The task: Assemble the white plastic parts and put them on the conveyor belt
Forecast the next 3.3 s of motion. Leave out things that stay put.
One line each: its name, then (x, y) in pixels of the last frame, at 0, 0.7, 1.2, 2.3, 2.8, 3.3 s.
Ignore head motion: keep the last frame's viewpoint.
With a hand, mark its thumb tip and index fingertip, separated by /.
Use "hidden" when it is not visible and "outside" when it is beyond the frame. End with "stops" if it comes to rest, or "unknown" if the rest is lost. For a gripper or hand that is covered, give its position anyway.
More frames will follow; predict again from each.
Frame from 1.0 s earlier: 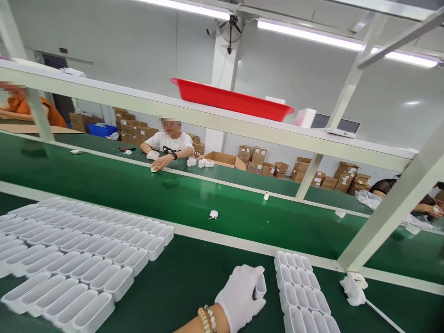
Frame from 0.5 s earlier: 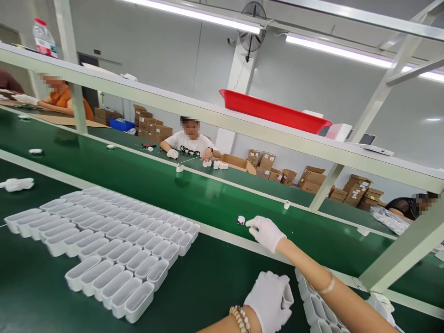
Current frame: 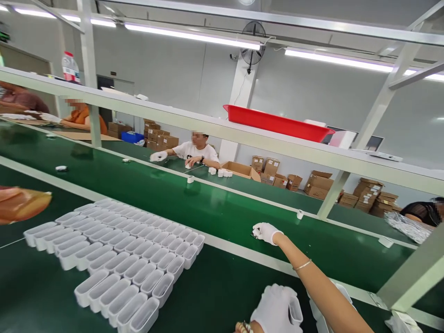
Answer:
small white plastic insert: (256, 231) (351, 303) (328, 310) (322, 311) (316, 312) (313, 308)
left hand: outside/(297, 310) (289, 318)/(289, 288) (294, 317)/(298, 299) (291, 319)/(295, 299) (295, 321)/(297, 300) (294, 320)/(295, 296)
right hand: (255, 237)/(254, 232) (341, 325)/(310, 287) outside/(299, 304) (310, 332)/(297, 301) outside/(300, 280) unknown

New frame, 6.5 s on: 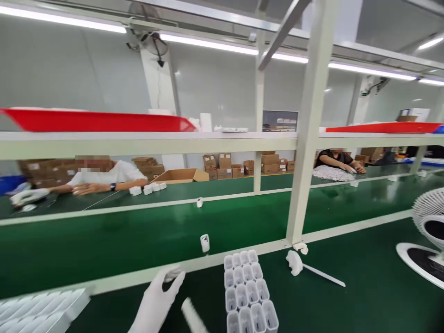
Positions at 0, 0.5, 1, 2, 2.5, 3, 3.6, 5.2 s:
white hollow plastic shell: (234, 324) (234, 324) (234, 324) (234, 324) (234, 324) (234, 324) (234, 324) (190, 311)
left hand: (184, 274)/(180, 270) (190, 326)/(198, 325) (188, 325)/(198, 329) outside unknown

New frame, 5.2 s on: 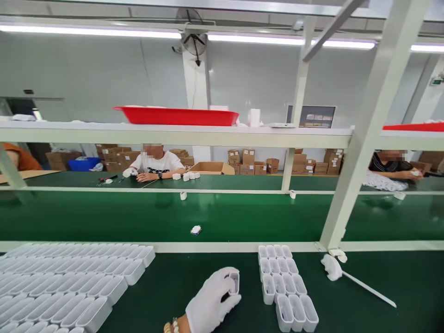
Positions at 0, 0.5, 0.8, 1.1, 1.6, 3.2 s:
small white plastic insert: (196, 229) (196, 229) (202, 235) (210, 243) (233, 277) (228, 278)
left hand: (232, 296)/(233, 300) (236, 304)/(239, 271) (235, 299)/(234, 274) (235, 290)/(237, 270) (234, 288)/(235, 271) (233, 290)/(234, 267)

